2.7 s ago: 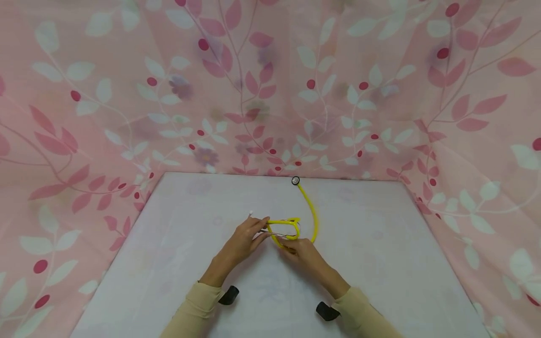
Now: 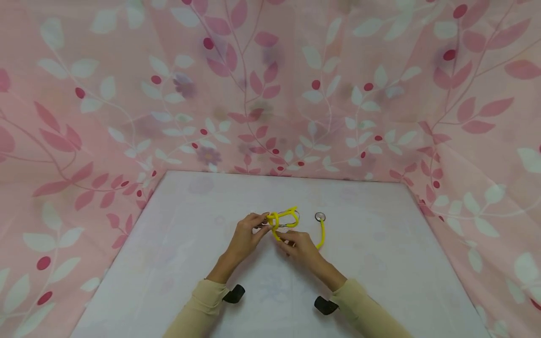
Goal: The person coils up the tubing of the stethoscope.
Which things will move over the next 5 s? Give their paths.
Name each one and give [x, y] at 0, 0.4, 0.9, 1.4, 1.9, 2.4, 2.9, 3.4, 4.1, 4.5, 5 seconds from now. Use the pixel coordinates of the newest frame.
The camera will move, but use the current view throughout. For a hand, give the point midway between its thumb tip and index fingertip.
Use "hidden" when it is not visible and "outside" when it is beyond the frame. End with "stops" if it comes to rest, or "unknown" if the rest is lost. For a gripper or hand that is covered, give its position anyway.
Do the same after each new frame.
yellow stethoscope: [280, 222] [274, 219] [279, 220] [282, 230] [285, 235] [286, 228] [278, 217] [275, 219] [282, 229] [287, 234] [289, 234]
left hand: [269, 222] [265, 219] [269, 221] [272, 232] [278, 238] [278, 230] [269, 219] [266, 219] [274, 229] [280, 234] [282, 236]
right hand: [274, 241] [283, 244] [286, 236] [284, 223] [282, 223] [284, 220] [281, 234] [286, 247] [291, 239] [293, 227] [296, 220]

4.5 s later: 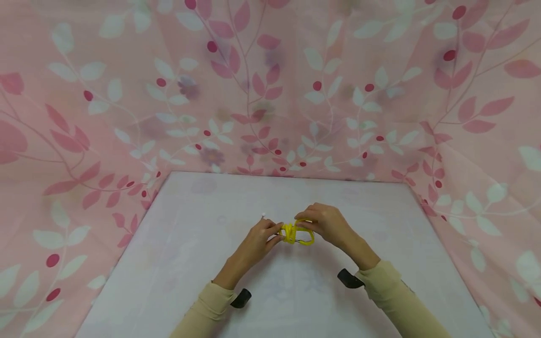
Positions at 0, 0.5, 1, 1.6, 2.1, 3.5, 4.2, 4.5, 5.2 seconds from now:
yellow stethoscope: [290, 233] [292, 233] [291, 232] [286, 221] [283, 220] [284, 224] [287, 228] [287, 229] [290, 225]
left hand: [282, 233] [284, 235] [283, 232] [276, 222] [273, 220] [276, 224] [277, 227] stops
right hand: [295, 225] [298, 219] [299, 226] [288, 234] [285, 232] [298, 224] [299, 230] [299, 231] [302, 222]

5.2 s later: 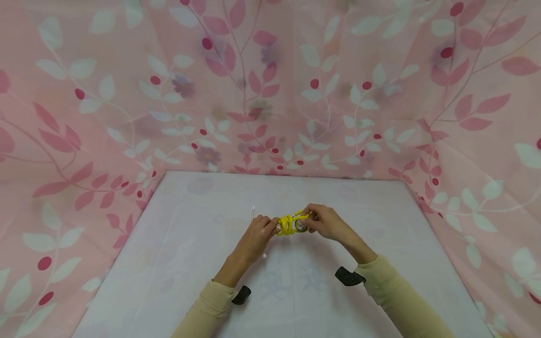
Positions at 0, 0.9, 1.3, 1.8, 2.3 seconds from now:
right hand: [299, 221] [298, 219] [296, 223] [297, 232] [302, 231]

